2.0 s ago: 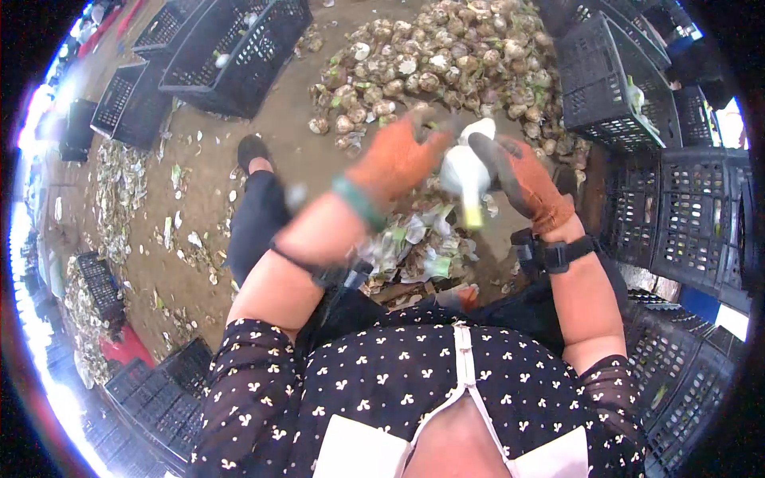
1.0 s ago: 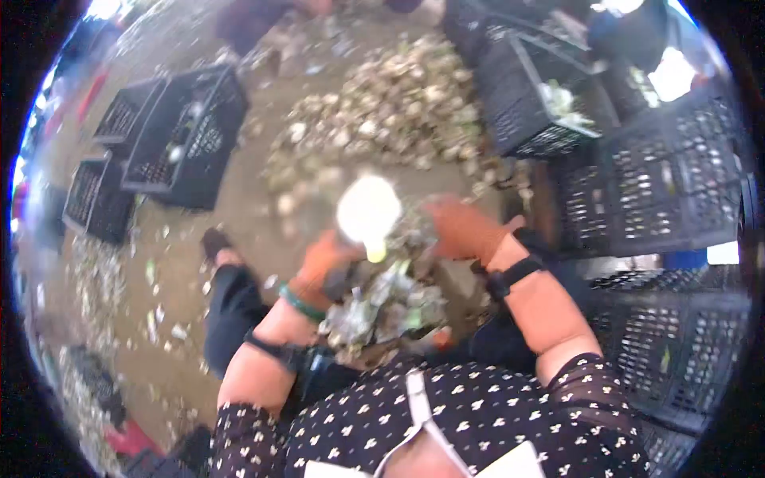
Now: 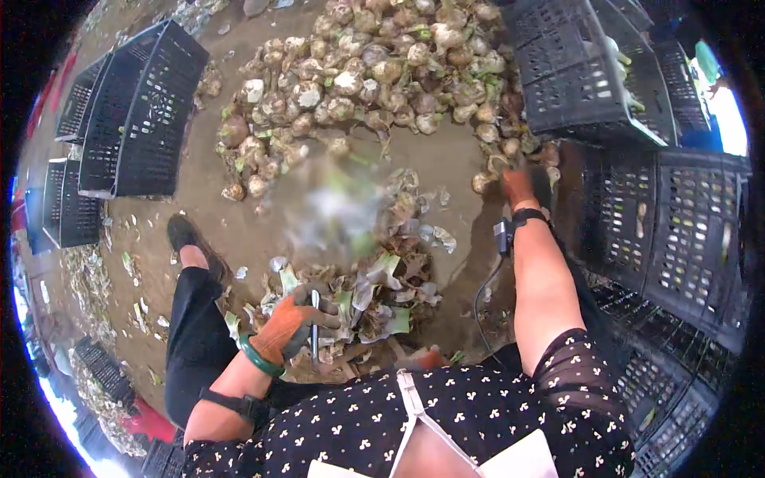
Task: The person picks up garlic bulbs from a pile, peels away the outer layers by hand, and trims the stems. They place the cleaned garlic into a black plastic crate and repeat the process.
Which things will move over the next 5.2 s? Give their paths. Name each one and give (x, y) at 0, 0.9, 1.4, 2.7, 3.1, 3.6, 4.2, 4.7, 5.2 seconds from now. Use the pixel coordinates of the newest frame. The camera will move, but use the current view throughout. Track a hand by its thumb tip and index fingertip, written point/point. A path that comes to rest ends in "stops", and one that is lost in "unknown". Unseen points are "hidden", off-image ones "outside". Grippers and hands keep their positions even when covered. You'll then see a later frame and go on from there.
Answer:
garlic bulb: (500, 166) (421, 317) (387, 337) (407, 294) (390, 328) (418, 240) (414, 257) (421, 318) (397, 311)
small metal knife: (316, 323) (387, 293) hidden hidden (317, 256) hidden hidden hidden hidden
left hand: (334, 318)/(333, 292) (387, 308)/(395, 287) (359, 315)/(372, 286) (342, 304)/(346, 281) (314, 265)/(314, 234) (358, 323)/(355, 287) (353, 334)/(349, 287) (343, 315)/(338, 280) (354, 345)/(354, 295)
right hand: (497, 165)/(509, 155) (416, 335)/(407, 287) (392, 342)/(366, 314) (418, 294)/(393, 268) (407, 293)/(352, 298) (426, 236)/(422, 217) (421, 260)/(413, 238) (409, 306)/(399, 287) (400, 289)/(376, 285)

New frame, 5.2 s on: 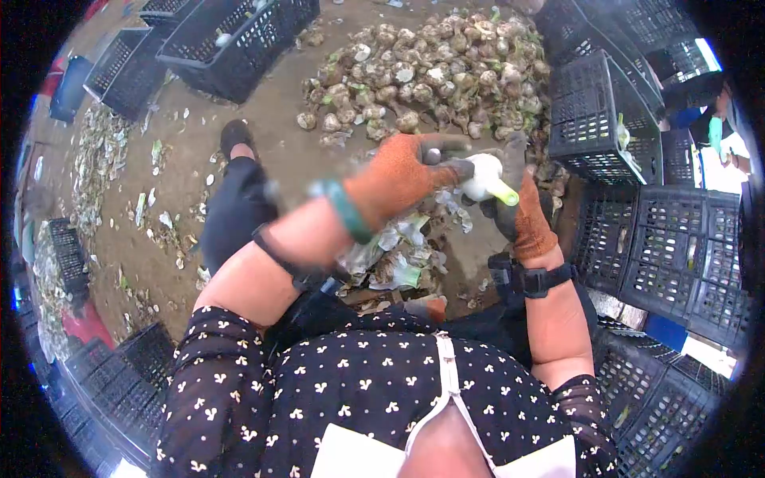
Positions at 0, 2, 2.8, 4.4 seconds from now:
garlic bulb: (482, 177) (359, 80) hidden hidden
garlic bulb: hidden hidden (410, 126) (476, 166)
small metal knife: hidden (325, 122) (314, 176) hidden
left hand: (464, 173)/(462, 154) (350, 152)/(344, 143) (310, 187)/(317, 178) (455, 159)/(450, 141)
right hand: (497, 149)/(468, 163) (443, 176)/(435, 171) (406, 125)/(423, 113) (492, 158)/(471, 155)

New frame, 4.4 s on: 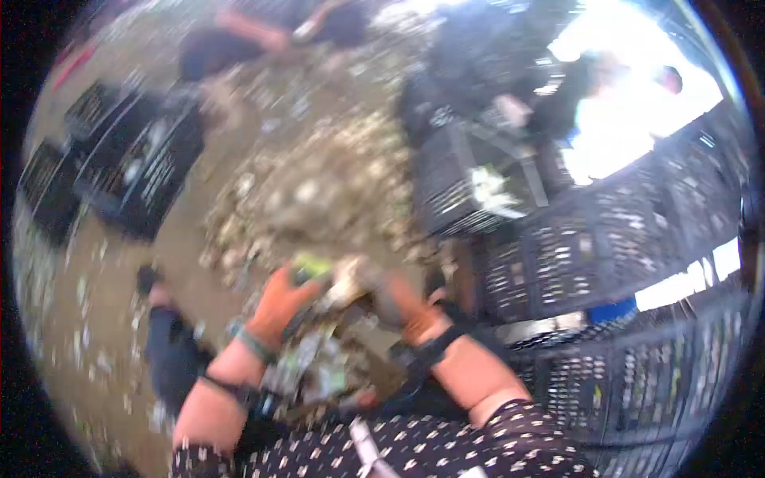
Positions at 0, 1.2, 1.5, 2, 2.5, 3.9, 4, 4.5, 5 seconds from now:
garlic bulb: (349, 280) (361, 274) (337, 269) (341, 266) (336, 323) (340, 289) (340, 289) (330, 311) (326, 310)
left hand: (329, 281)/(325, 265) (263, 238)/(255, 230) (311, 274)/(309, 250) (312, 276)/(310, 255) (304, 293)/(307, 270) (313, 295)/(312, 270) (318, 298)/(316, 271) (307, 297)/(299, 276) (326, 338)/(329, 300)
right hand: (359, 270)/(343, 271) (362, 276)/(340, 255) (351, 257)/(329, 256) (355, 259)/(339, 253) (347, 312)/(325, 306) (347, 289)/(340, 278) (345, 288)/(343, 276) (338, 316)/(336, 294) (404, 243)/(401, 233)

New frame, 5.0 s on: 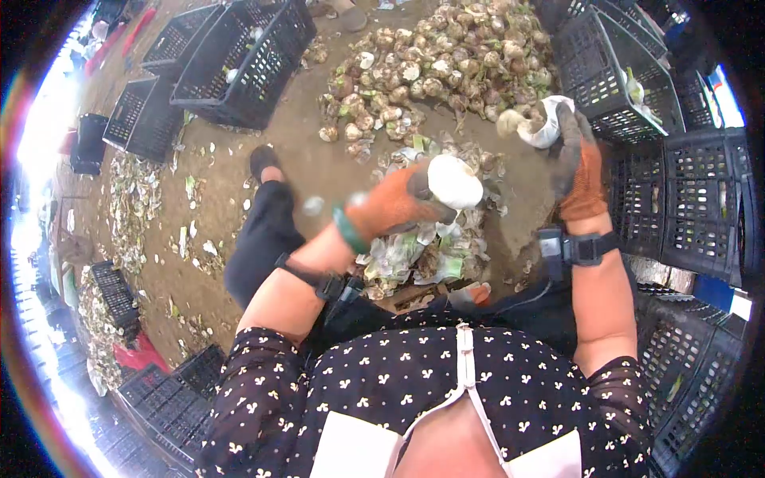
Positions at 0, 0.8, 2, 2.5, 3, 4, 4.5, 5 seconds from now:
garlic bulb: (454, 182) (652, 51) hidden hidden hidden hidden hidden hidden
garlic bulb: hidden hidden (475, 126) (472, 146) (464, 144) (483, 131) (465, 130) (466, 142)
small metal knife: hidden hidden (426, 151) (448, 146) hidden hidden hidden hidden
left hand: (450, 215)/(458, 172) (450, 210)/(454, 203) (428, 159)/(433, 150) (453, 149)/(460, 138) (448, 143)/(451, 134) (440, 122)/(437, 103) (433, 142)/(430, 120) (436, 156)/(438, 126)
right hand: (552, 114)/(547, 105) (653, 66)/(628, 50) (466, 146)/(479, 114) (467, 166)/(466, 120) (466, 160)/(459, 114) (474, 120)/(481, 100) (472, 123)/(461, 117) (464, 142)/(461, 131)

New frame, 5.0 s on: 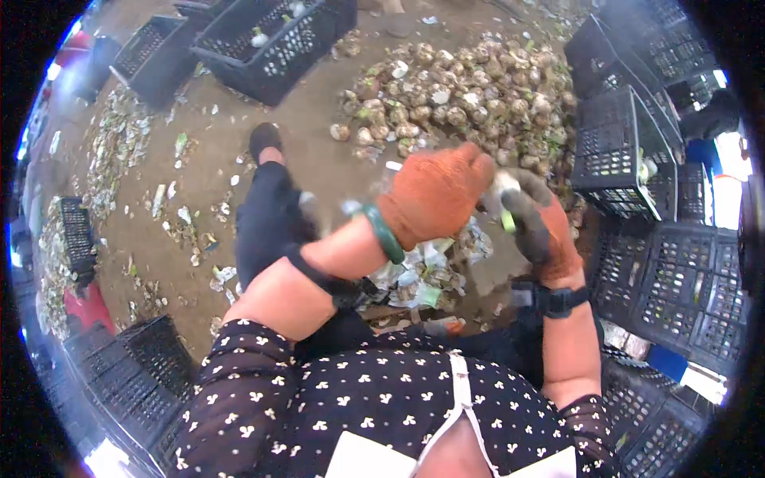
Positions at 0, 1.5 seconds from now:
garlic bulb: (503, 191) (335, 17)
left hand: (469, 195)/(479, 167) (351, 74)/(376, 89)
right hand: (505, 192)/(498, 178) (483, 230)/(486, 210)

